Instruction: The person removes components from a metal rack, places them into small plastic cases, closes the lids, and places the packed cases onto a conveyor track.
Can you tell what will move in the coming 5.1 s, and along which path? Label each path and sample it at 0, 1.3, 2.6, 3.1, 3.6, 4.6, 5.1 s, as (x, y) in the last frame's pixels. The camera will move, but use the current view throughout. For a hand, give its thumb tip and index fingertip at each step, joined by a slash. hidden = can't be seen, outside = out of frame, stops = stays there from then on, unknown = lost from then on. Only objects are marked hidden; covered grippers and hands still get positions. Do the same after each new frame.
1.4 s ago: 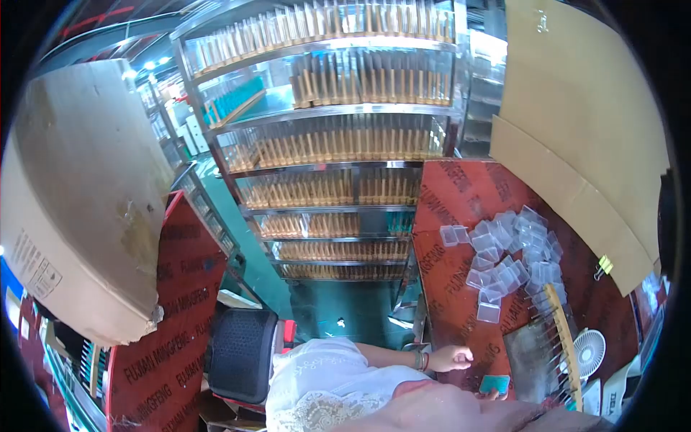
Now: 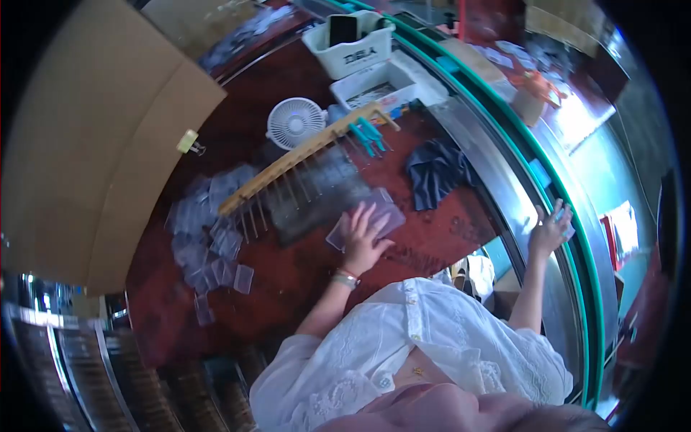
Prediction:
clear plastic case with teal parts: (565, 222) (465, 65) (465, 65) (465, 65) (465, 65) hidden hidden
clear hinged plastic case: (382, 211) (418, 166) (420, 182) (503, 165) (474, 59) stops
clear hinged plastic case: (340, 235) (340, 235) (340, 235) (339, 234) (412, 224) (412, 175) (425, 174)
bunch of teal components: (361, 137) (411, 183) (413, 194) (490, 178) hidden hidden hidden
bunch of teal components: (370, 133) (370, 133) (370, 133) (370, 133) (371, 132) (400, 171) (422, 184)
left hand: (391, 240)/(387, 216) (405, 182)/(393, 164) (410, 185)/(408, 174) (388, 223)/(361, 197) (387, 145)/(371, 134) (406, 165)/(390, 154) (411, 173)/(399, 152)
right hand: (537, 209)/(555, 203) (429, 174)/(418, 175) (412, 203)/(418, 190) (488, 182)/(496, 167) (461, 187)/(481, 168) (425, 167)/(421, 172) (431, 172)/(425, 175)

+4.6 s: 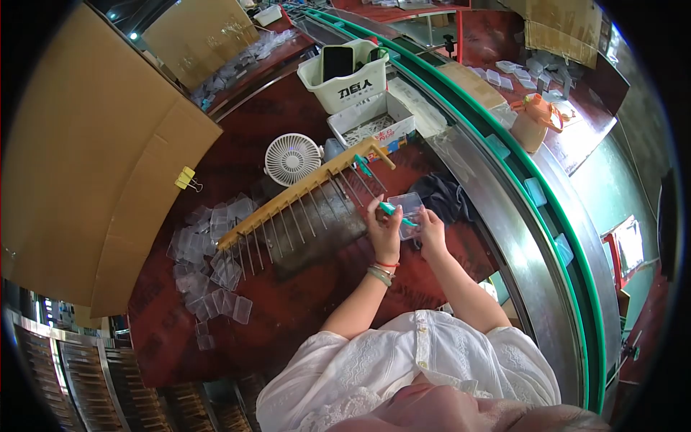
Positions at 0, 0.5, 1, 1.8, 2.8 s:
clear hinged plastic case: (407, 215) (420, 213) (434, 215) (422, 233) (549, 226)
bunch of teal components: (394, 213) (417, 222) (430, 226) (420, 235) hidden
bunch of teal components: (363, 165) (363, 165) (364, 168) (422, 231) hidden
left hand: (399, 207)/(383, 195) (405, 214)/(395, 191) (360, 168)/(361, 162) (405, 207)/(408, 197) (290, 217)/(285, 207)
right hand: (421, 205)/(417, 210) (427, 211)/(421, 213) (446, 210)/(440, 217) (421, 242)/(424, 219) (532, 221)/(557, 214)

